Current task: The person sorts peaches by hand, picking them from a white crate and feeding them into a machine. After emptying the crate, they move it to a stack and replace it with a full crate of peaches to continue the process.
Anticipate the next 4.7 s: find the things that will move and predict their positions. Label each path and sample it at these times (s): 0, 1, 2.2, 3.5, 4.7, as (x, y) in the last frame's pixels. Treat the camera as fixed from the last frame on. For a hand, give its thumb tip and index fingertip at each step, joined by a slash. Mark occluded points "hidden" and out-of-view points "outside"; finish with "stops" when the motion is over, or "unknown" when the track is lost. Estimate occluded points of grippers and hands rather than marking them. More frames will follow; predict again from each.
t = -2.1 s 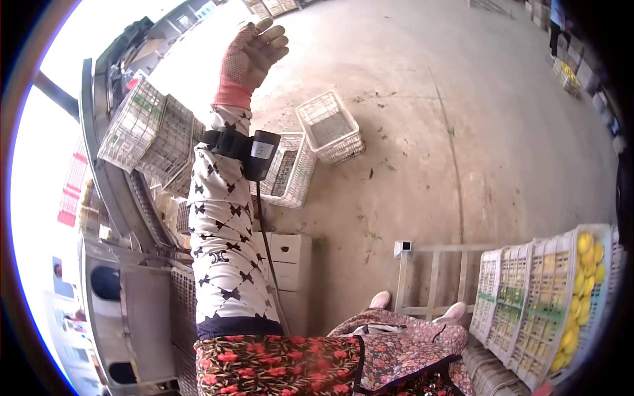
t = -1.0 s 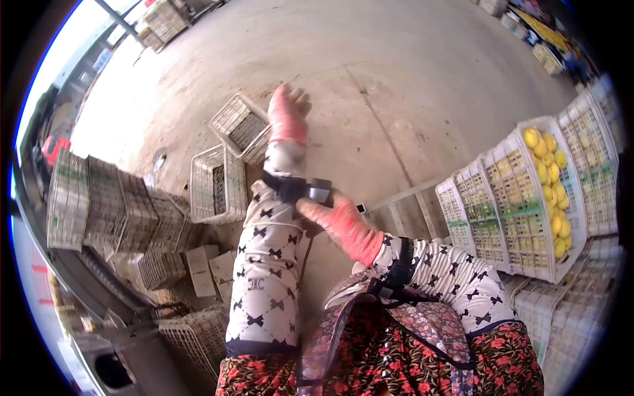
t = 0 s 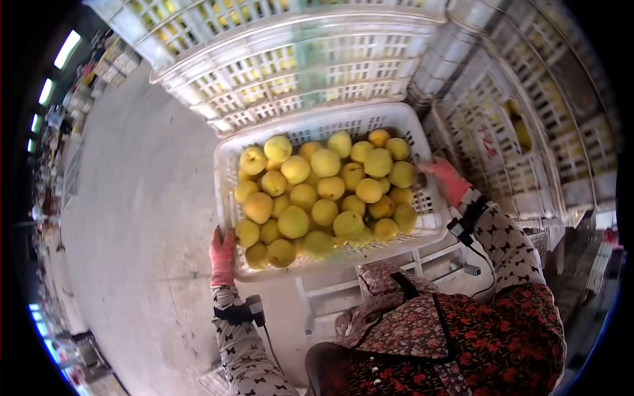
white crate of peaches: (327, 195) (333, 185) (341, 213) (349, 298) outside
right hand: (423, 164)/(416, 163) (427, 168)/(423, 161) (439, 209)/(439, 209) (376, 306)/(374, 292) outside

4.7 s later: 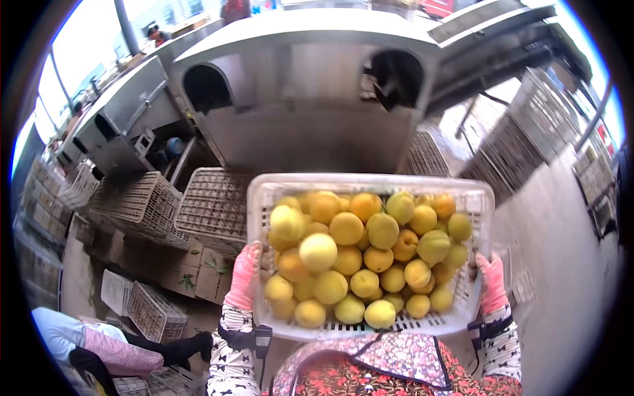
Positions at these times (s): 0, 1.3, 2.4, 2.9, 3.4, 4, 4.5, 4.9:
left hand: (258, 241)/(266, 244) outside unknown
right hand: (476, 253)/(475, 255) (178, 296)/(164, 280) unknown

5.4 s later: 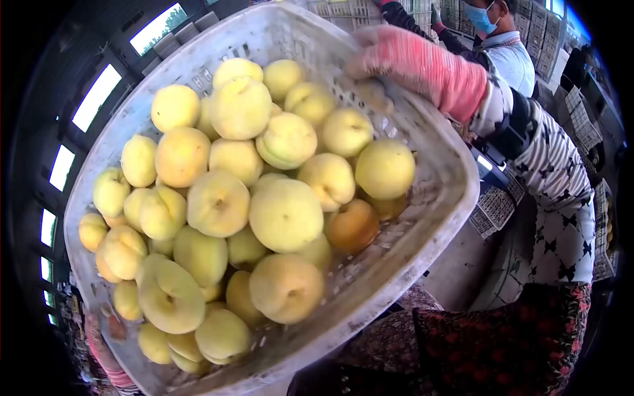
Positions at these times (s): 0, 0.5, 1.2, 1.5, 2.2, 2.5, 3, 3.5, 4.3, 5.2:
white crate of peaches: hidden hidden outside outside outside outside outside outside (524, 371) (527, 373)
white crate of peaches: (258, 203) (210, 202) (397, 229) (462, 219) (540, 216) (574, 207) (583, 225) (596, 222) (606, 257) (603, 250)
left hand: (94, 324)/(99, 307) (83, 280)/(90, 280) (277, 166)/(278, 167) (359, 128)/(358, 129) (523, 126)/(522, 127) (570, 126)/(571, 129) (590, 165)/(592, 170) (592, 146)/(594, 148) (592, 275)/(591, 273) unknown
right hand: (343, 70)/(338, 68) (351, 98)/(355, 105) (489, 235)/(490, 242) (531, 264)/(527, 266) (574, 278)/(572, 281) (602, 260)/(601, 267) (593, 224)/(591, 230) (603, 255)/(609, 257) unknown

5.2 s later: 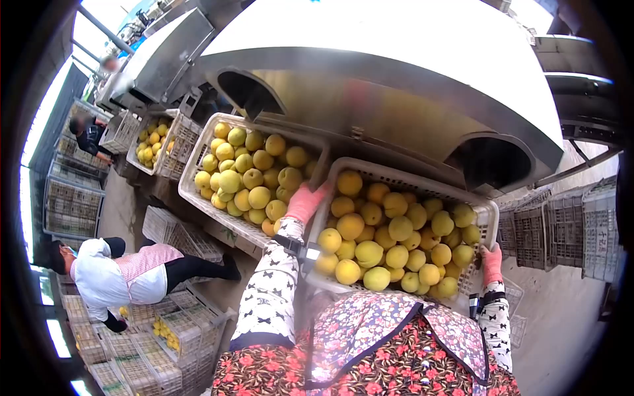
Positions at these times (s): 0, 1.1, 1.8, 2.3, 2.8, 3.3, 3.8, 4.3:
yellow peach: hidden hidden (401, 220) (455, 238) (475, 172) hidden hidden hidden
yellow peach: hidden hidden hidden hidden hidden (445, 217) (451, 233) (486, 168)
yellow peach: hidden hidden hidden hidden hidden (362, 196) (430, 209) (426, 190)
yellow peach: hidden hidden hidden hidden hidden (339, 220) (412, 239) (411, 224)
left hand: (328, 184)/(309, 186) (214, 235)/(223, 241) (222, 216)/(218, 210) (357, 233)/(353, 200) (351, 234)/(353, 202) (345, 180)/(362, 198) (416, 188)/(438, 210) (407, 172)/(432, 193)
right hand: (480, 248)/(483, 246) (477, 267)/(488, 263) (391, 236)/(415, 216) (460, 250)/(462, 219) (461, 174)/(492, 164) (433, 225)/(456, 209) (439, 244)/(464, 215) (471, 171)/(501, 164)

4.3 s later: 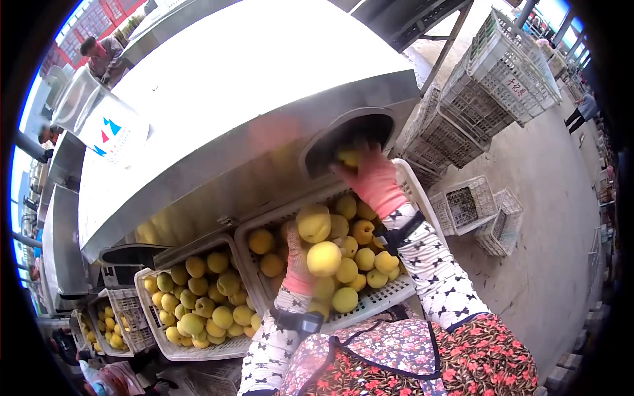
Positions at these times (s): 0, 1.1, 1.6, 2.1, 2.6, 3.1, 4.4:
yellow peach: (313, 222) (345, 162) hidden hidden hidden hidden hidden
yellow peach: (324, 258) (313, 241) (338, 212) hidden hidden hidden hidden
yellow peach: (375, 191) (375, 191) (375, 191) (374, 190) (367, 221) (350, 161) hidden
yellow peach: hidden hidden hidden (324, 283) (333, 261) (315, 209) hidden
left hand: (284, 225)/(321, 217) (295, 230)/(312, 222) (318, 203)/(339, 201) (329, 298)/(324, 273) (326, 240)/(344, 241) (303, 190)/(325, 191) (316, 254)/(311, 225)
right hand: (335, 172)/(359, 138) (333, 171)/(363, 146) (328, 231)/(347, 191) (384, 192)/(392, 172) (364, 241)/(367, 195) (346, 179)/(365, 136) (333, 249)/(322, 216)

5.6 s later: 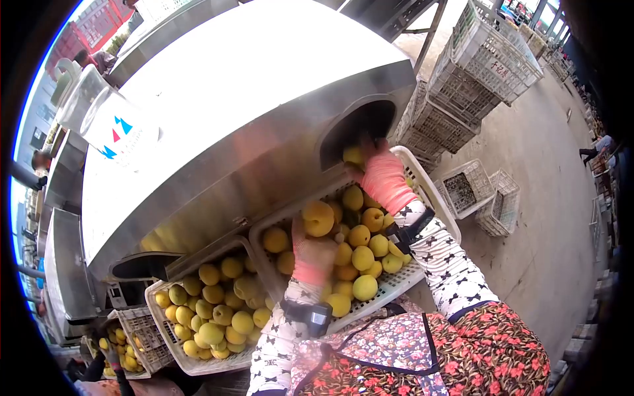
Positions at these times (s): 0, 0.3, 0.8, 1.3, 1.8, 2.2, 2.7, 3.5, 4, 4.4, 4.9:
orange-yellow peach: (317, 218) (327, 207) hidden hidden hidden hidden hidden hidden hidden hidden hidden
yellow peach: hidden hidden hidden (389, 220) (383, 187) (383, 164) hidden hidden hidden hidden hidden
yellow peach: hidden hidden hidden (361, 251) (350, 210) (345, 191) (348, 192) hidden hidden hidden hidden
yellow peach: hidden hidden hidden hidden hidden hidden hidden (396, 242) (389, 198) hidden hidden
orange-yellow peach: hidden hidden hidden hidden hidden hidden hidden hidden (362, 226) (341, 208) (355, 142)
left hand: (296, 217)/(318, 210) (307, 203)/(331, 198) (368, 262)/(359, 243) (366, 260)/(358, 239) (348, 220)/(354, 191) (335, 193)/(348, 179) (332, 183)/(345, 179) (351, 261)/(356, 246) (344, 216)/(371, 209) (318, 206)/(333, 197) (346, 219)/(332, 205)
right hand: (345, 167)/(361, 127) (342, 191)/(354, 138) (356, 144)/(367, 123) (389, 230)/(392, 211) (390, 196)/(373, 166) (372, 182)/(387, 136) (346, 204)/(349, 152) (401, 257)/(392, 233) (391, 211)/(380, 180) (342, 147)/(356, 122) (347, 154)/(367, 123)

